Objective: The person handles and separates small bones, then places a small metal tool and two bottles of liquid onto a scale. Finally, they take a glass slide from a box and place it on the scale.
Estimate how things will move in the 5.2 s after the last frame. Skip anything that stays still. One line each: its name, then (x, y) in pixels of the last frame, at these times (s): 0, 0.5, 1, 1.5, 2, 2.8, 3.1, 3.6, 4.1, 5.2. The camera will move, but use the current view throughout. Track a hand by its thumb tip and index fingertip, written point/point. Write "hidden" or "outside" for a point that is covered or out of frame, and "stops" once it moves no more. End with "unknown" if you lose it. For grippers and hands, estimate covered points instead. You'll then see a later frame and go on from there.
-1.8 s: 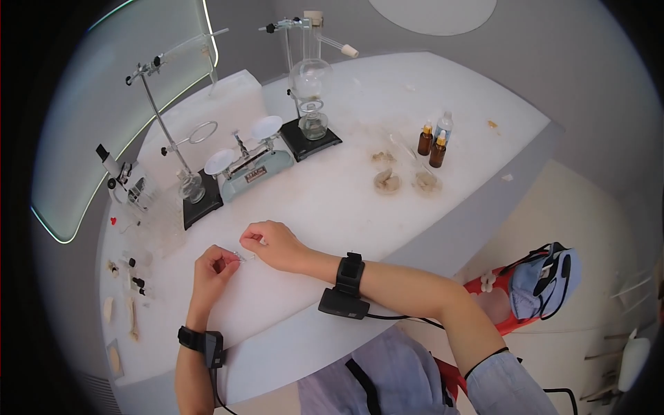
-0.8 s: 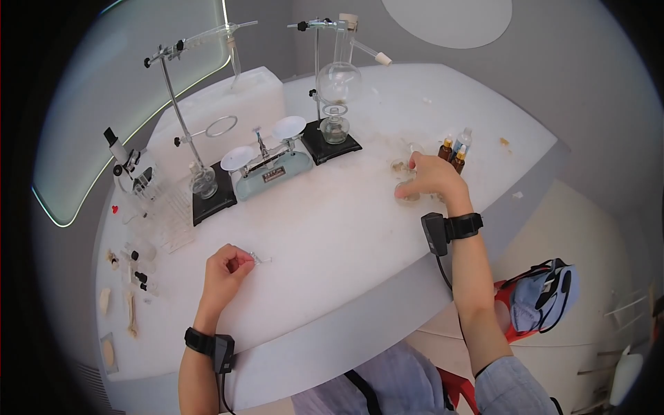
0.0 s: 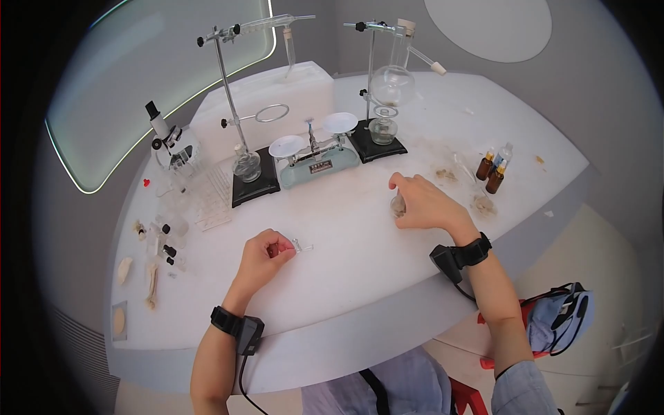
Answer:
small metal wire clamp: (300, 246) (300, 246) (300, 246) (300, 246) (298, 245) (303, 248) (307, 254) (299, 246) (284, 240) (285, 244)
petri dish of small bones: (399, 205) (432, 198) (432, 197) (440, 195) stops
left hand: (292, 254)/(289, 253) (292, 254)/(289, 252) (290, 252)/(288, 250) (291, 251)/(288, 249) (294, 258)/(289, 250) (303, 259)/(304, 243) (303, 262)/(302, 251) (300, 256)/(294, 245) (290, 241)/(280, 249) (289, 239)/(279, 252)
right hand: (404, 219)/(397, 190) (431, 211)/(433, 174) (435, 213)/(434, 189) (442, 209)/(445, 188) (442, 208)/(445, 186) (349, 231)/(349, 228) (350, 233)/(350, 230) (352, 231)/(350, 230) (351, 218)/(349, 217) (330, 134)/(314, 147)

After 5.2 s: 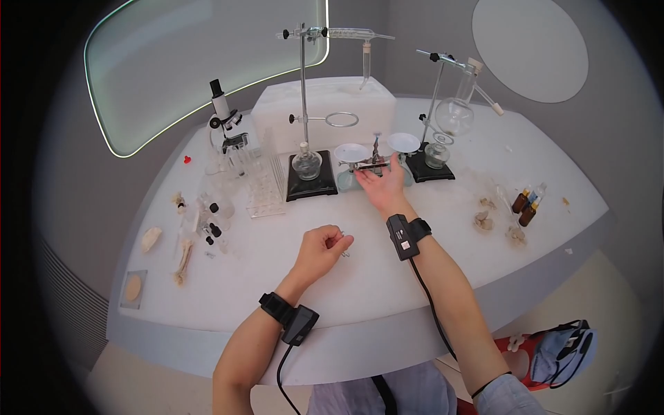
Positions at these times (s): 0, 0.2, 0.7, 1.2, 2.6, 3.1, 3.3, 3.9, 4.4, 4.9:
two-pan balance scale: (376, 166) (376, 166) (377, 175) (368, 201) (358, 223) stops
small metal wire clamp: (344, 243) (344, 243) (343, 242) (312, 229) (305, 231) (303, 231) (299, 230) (336, 247) (371, 263) (370, 262)
left hand: (350, 239)/(337, 249) (349, 239)/(337, 249) (347, 237)/(336, 248) (311, 210)/(310, 231) (298, 214)/(306, 225) (298, 217)/(308, 223) (297, 215)/(304, 220) (309, 218)/(306, 237) (373, 264)/(363, 272) (371, 255)/(373, 260)
right hand: (395, 150)/(374, 159) (395, 149)/(375, 156) (385, 168)/(374, 167) (378, 191)/(365, 192) (392, 238)/(396, 210) (388, 244)/(392, 210) (387, 242)/(391, 209) (397, 225)/(408, 212) (372, 278)/(374, 265) (375, 263)/(376, 259)

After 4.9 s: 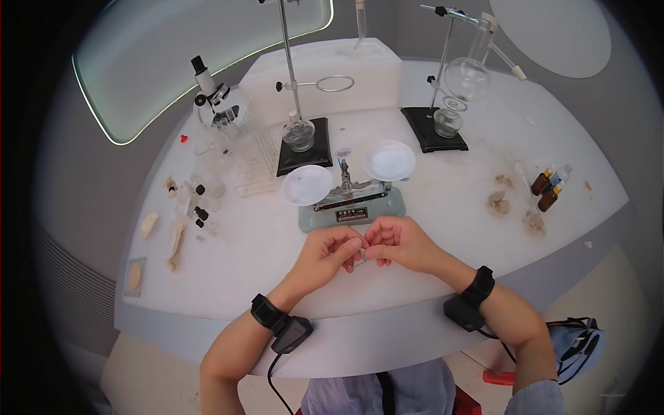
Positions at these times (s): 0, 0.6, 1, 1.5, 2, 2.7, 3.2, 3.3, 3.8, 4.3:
small metal wire clamp: (361, 250) (367, 248) (368, 239) (368, 239) (376, 239) (375, 242) (307, 179) (319, 177) (385, 150) (385, 159)
left hand: (361, 243)/(364, 248) (361, 247)/(363, 243) (358, 240)/(358, 245) (355, 235)/(352, 246) (352, 235)/(351, 245) (347, 234)/(341, 240) (293, 162)/(287, 172) (313, 161)/(304, 166) (386, 141)/(383, 136) (387, 145)/(384, 138)
right hand: (368, 252)/(369, 246) (373, 234)/(371, 234) (376, 225)/(372, 238) (372, 236)/(370, 242) (370, 242)/(371, 247) (368, 263)/(370, 255) (368, 258)/(370, 256) stops

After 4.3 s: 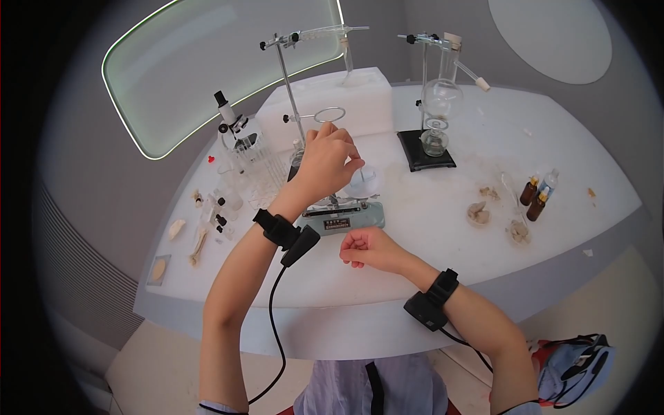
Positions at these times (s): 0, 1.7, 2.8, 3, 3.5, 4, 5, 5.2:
clear glass slide: hidden hidden (284, 191) (296, 192) (299, 192) (298, 198) stops
left hand: (356, 164)/(354, 159) (212, 222)/(209, 222) (271, 185)/(273, 181) (285, 185)/(288, 180) (290, 185)/(293, 181) (269, 179)/(269, 178) (209, 230)/(206, 232) (212, 231)/(207, 228)

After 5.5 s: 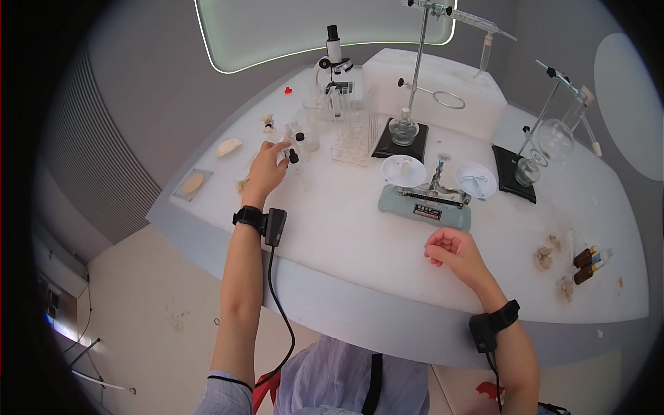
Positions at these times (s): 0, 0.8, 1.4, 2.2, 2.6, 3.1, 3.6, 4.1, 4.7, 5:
small clear bottle with black cap: (295, 161) (295, 161) (295, 161) (279, 151) (261, 147) (293, 158) hidden hidden hidden (298, 161)
left hand: (287, 161)/(285, 145) (251, 156)/(251, 149) (275, 151)/(272, 141) (294, 158)/(288, 153) (269, 144)/(261, 141) (302, 167)/(291, 157) (315, 172)/(307, 163) (307, 180)/(306, 175) (409, 158)/(414, 140) (495, 188)/(497, 176)

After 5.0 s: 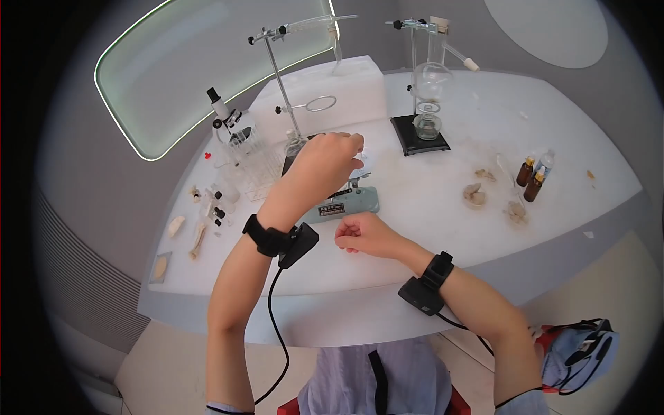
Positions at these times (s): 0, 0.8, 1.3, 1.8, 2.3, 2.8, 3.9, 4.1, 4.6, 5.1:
shiny metal cylinder weight: hidden hidden hidden hidden hidden hidden (210, 156) (279, 119) (298, 105) (290, 108)
left hand: (358, 162)/(355, 151) (362, 160)/(358, 151) (350, 195)/(329, 206) (190, 193)/(193, 213) (208, 222)/(203, 216) (210, 211)/(210, 204) (201, 153)/(200, 149) (277, 110)/(272, 111) (302, 106)/(294, 107) (294, 106)/(286, 107)
right hand: (339, 243)/(340, 243) (338, 242)/(341, 243) (338, 242)/(340, 242) (338, 243)/(340, 242) (337, 243)/(339, 241) (337, 243)/(340, 243) (333, 250)/(340, 251) (344, 178)/(350, 172) (351, 170)/(344, 156) (359, 168)/(352, 164)

